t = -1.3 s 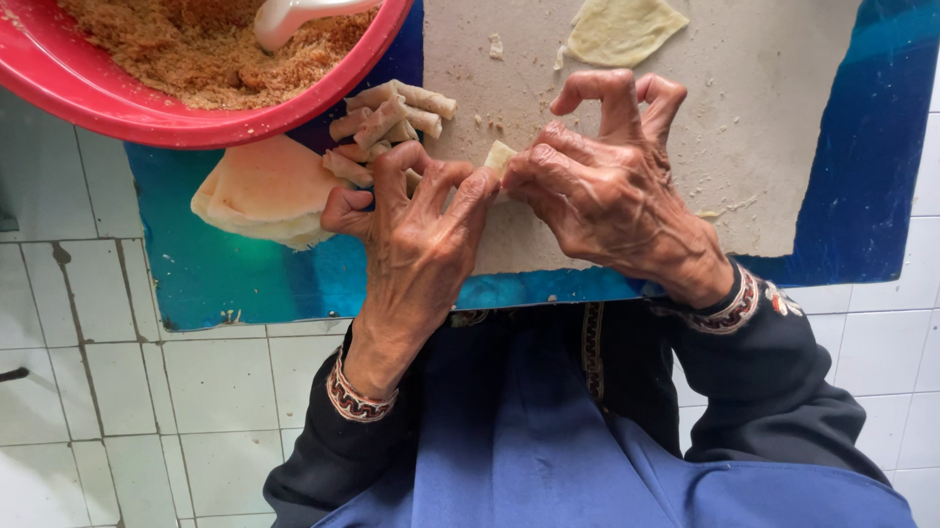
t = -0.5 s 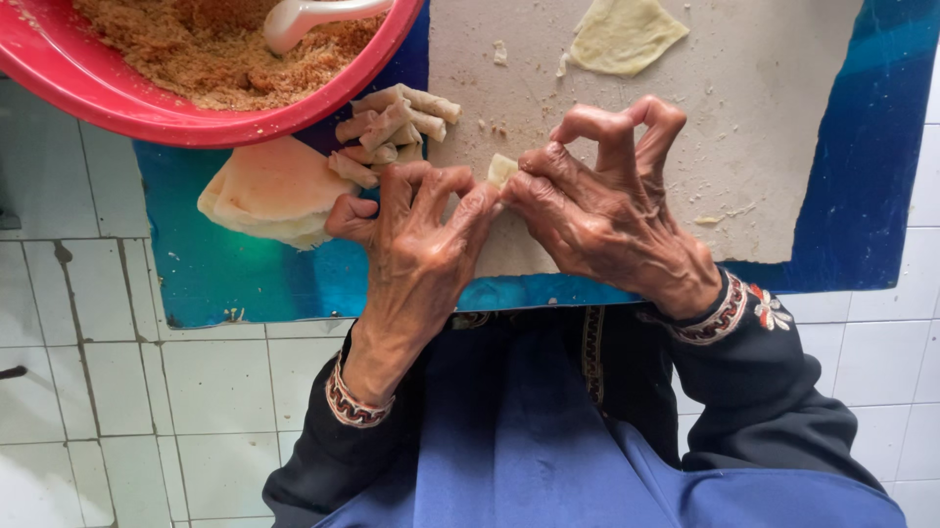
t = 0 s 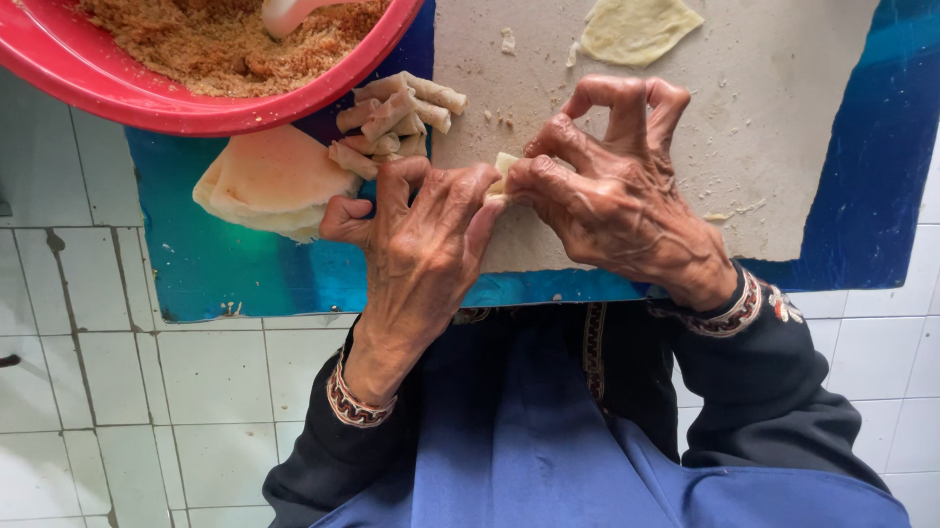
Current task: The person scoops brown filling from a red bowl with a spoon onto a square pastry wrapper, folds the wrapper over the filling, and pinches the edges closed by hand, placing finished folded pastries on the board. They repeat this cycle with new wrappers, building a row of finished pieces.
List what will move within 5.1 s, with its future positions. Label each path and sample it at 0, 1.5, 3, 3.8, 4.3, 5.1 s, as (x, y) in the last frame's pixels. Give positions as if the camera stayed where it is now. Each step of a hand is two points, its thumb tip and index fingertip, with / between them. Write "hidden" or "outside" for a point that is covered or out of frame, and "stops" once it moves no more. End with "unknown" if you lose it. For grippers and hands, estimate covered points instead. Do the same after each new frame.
small rolled pastry wrapper: (502, 173) (504, 155) (512, 145) hidden hidden hidden
pale triangular pastry wrapper: (636, 29) (636, 29) (636, 29) (636, 29) (618, 27) (571, 162)
left hand: (490, 202)/(494, 182) (490, 185)/(495, 155) (480, 156)/(479, 137) (542, 205)/(516, 124) (544, 206)/(522, 125) (527, 191)/(516, 127)
right hand: (520, 202)/(523, 186) (515, 172)/(518, 153) (589, 117)/(562, 79) (554, 144)/(544, 111) (622, 72)/(641, 54) (574, 206)/(577, 192)

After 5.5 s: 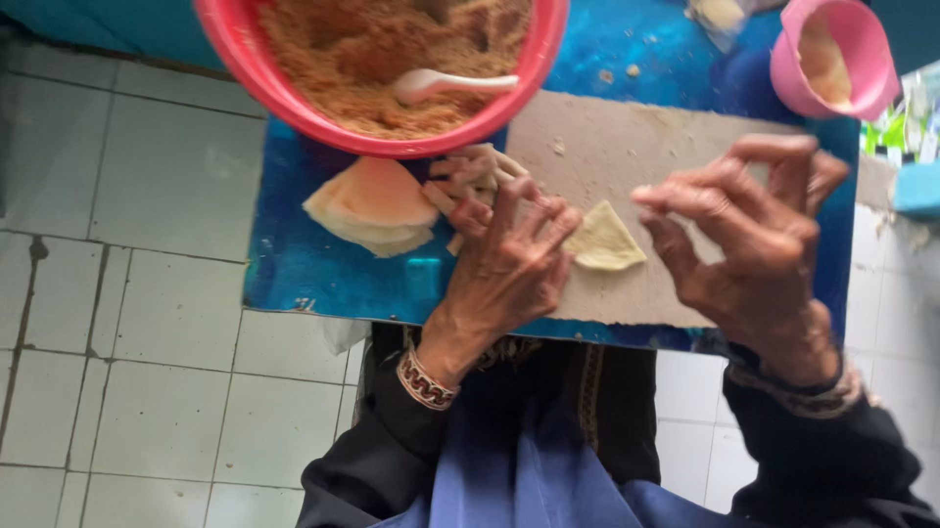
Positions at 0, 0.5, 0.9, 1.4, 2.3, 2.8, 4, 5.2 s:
white plastic spoon: (436, 82) (430, 75) (430, 43) (433, 40) (609, 248) (610, 259) hidden (381, 65)
left hand: (567, 252)/(573, 210) (569, 239)/(557, 228) (569, 237)/(554, 229) (562, 242)/(551, 232) (563, 254)/(561, 230) (563, 255)/(560, 234) (554, 255)/(565, 230) (562, 250)/(575, 240)
right hand: (640, 215)/(641, 199) (459, 81)/(477, 64) (455, 22)/(471, 23) (471, 9)/(462, 14) (643, 244)/(645, 241) (650, 263)/(646, 252) unknown

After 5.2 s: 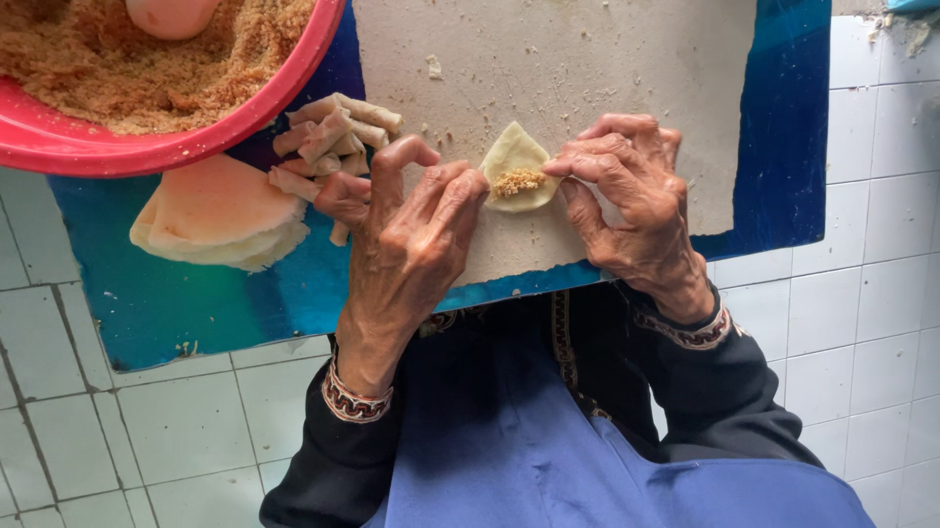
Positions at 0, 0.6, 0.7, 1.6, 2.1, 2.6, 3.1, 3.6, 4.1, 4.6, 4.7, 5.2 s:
pale triangular pastry wrapper: (517, 172) (516, 172) (512, 170) (507, 154) (504, 145) (501, 143) (501, 142) (502, 148) (501, 144) stops
left hand: (474, 193)/(480, 179) (480, 201)/(492, 188) (479, 204)/(493, 190) (491, 208)/(498, 182) (487, 188)/(495, 169) (488, 179)/(494, 168) (489, 181)/(491, 165) (486, 183)/(490, 167) (489, 180)/(494, 164) (486, 185)/(495, 153) (486, 176)/(499, 147) (481, 166)/(483, 142)
right hand: (558, 185)/(552, 167) (527, 197)/(538, 168) (525, 198)/(537, 167) (514, 201)/(523, 174) (516, 179)/(515, 162) (507, 181)/(517, 163) (507, 190)/(514, 161) (502, 186)/(512, 162) (511, 174)/(517, 159) (510, 176)/(519, 158) (509, 171)/(514, 153) (501, 168)/(507, 149)

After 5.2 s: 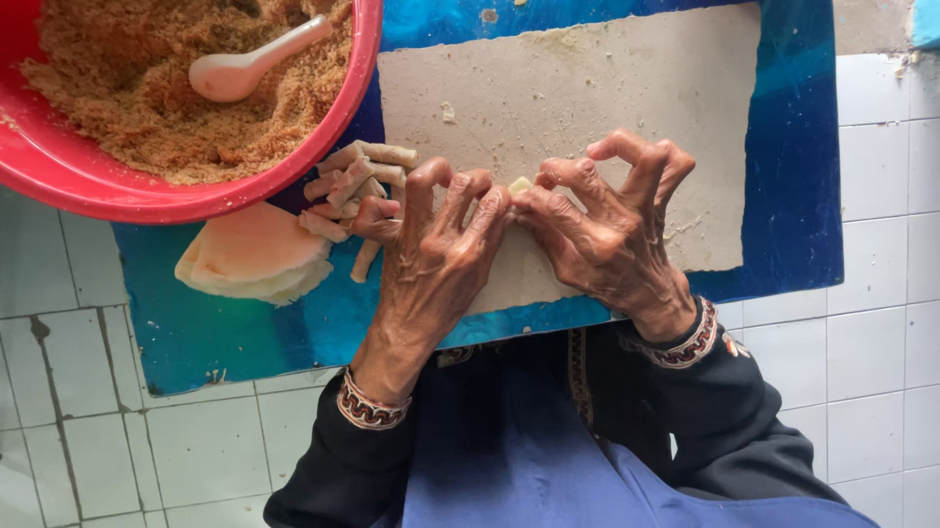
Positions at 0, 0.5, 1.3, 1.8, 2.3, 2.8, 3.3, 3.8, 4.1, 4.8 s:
pale triangular pastry wrapper: (520, 188) (520, 186) (507, 154) (471, 148) hidden hidden hidden hidden hidden hidden
stack of pastry wrappers: (253, 249) (253, 249) (253, 249) (253, 249) (253, 249) (253, 249) (253, 249) (253, 249) (226, 243) (234, 234)
left hand: (496, 214)/(498, 193) (504, 228)/(505, 183) (480, 212)/(472, 138) (524, 245)/(504, 214) (551, 293)/(487, 256) (548, 283)/(486, 242) (277, 296)/(176, 292) (235, 281)/(115, 224) (230, 277)/(104, 223) (275, 257)/(87, 226)
right hand: (515, 216)/(521, 199) (524, 202)/(527, 187) (521, 186)/(524, 149) (485, 157)/(484, 140) (331, 222)/(305, 171) (419, 98)/(422, 81) (440, 90)/(443, 84) (371, 198)/(356, 186) (269, 271)/(240, 238) (266, 227)/(264, 218)

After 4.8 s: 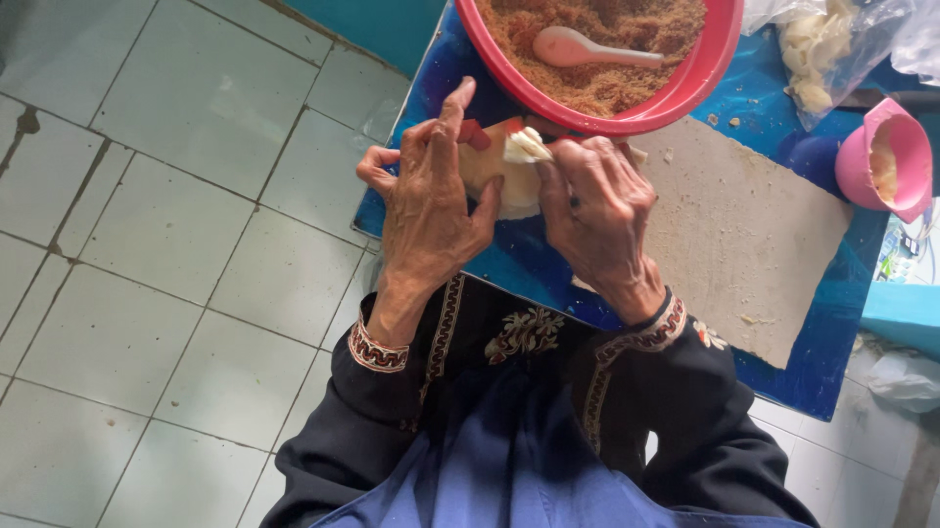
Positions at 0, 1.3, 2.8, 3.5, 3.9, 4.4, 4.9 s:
stack of pastry wrappers: (514, 153) (654, 303) (660, 305) (656, 306) (648, 302) stops
left hand: (502, 186)/(460, 85) (639, 305)/(621, 239) (638, 331)/(648, 246) (639, 330)/(619, 225) (628, 318)/(594, 218) (616, 318)/(609, 237) (638, 323)/(607, 224)
right hand: (546, 162)/(558, 155) (692, 301)/(659, 294) (658, 313)/(682, 313) (663, 306)/(676, 304) (678, 312)/(696, 288) (650, 326)/(659, 297) (665, 320)/(681, 293)

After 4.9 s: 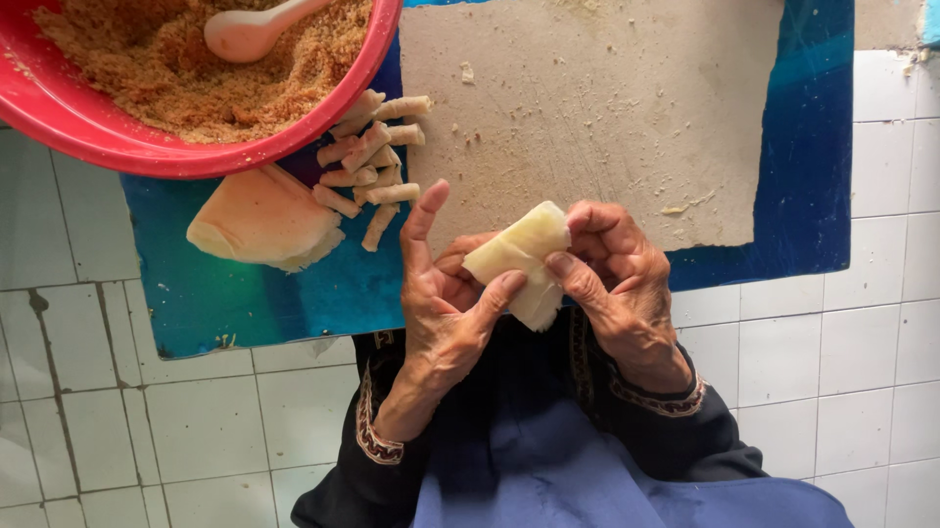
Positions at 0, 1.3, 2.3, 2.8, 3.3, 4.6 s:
stack of pastry wrappers: (523, 258) (513, 216) (508, 224) (466, 214) (472, 89) (502, 71)
pale triangular pastry wrapper: hidden hidden (544, 227) (683, 191) (573, 30) outside
left hand: (521, 284)/(435, 188) (524, 256)/(526, 237) (533, 251)/(510, 222) (469, 232)/(446, 201) (489, 116)/(459, 91) (485, 81)/(490, 61)
right hand: (555, 262)/(564, 219) (544, 246)/(547, 234) (551, 248)/(562, 226) (715, 193)/(692, 171) (590, 50)/(595, 41) (554, 80)/(570, 36)

